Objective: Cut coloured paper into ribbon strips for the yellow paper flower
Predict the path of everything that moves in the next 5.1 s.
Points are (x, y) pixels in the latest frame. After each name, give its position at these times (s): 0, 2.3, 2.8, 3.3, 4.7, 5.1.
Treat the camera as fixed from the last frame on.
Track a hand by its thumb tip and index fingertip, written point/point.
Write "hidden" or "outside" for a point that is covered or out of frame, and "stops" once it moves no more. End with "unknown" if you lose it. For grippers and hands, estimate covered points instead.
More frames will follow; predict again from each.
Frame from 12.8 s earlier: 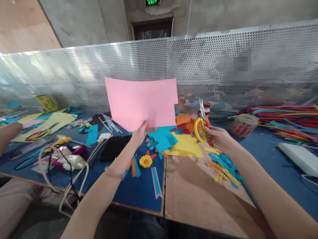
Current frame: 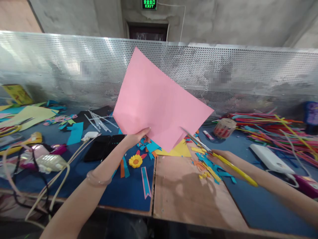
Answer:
scissors with yellow and red handles: (211, 152) hidden (202, 138) (202, 139) (186, 157) (185, 158)
large pink paper sheet: (157, 104) (142, 118) (141, 123) stops
small pink paper strip: hidden (174, 153) (176, 152) (177, 153) (165, 128) (163, 128)
left hand: (151, 128)/(149, 142) (143, 126)/(137, 119) (179, 156)/(174, 154) (175, 159)/(176, 154) (171, 129)/(167, 130) (170, 129)/(165, 129)

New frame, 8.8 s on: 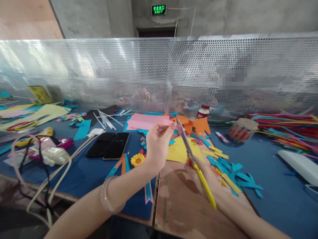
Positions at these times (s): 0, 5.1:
small pink paper strip: (166, 123) (160, 118)
left hand: (176, 123)/(175, 126) (172, 119)/(166, 112)
right hand: (185, 163)/(189, 169) (185, 167)/(185, 164)

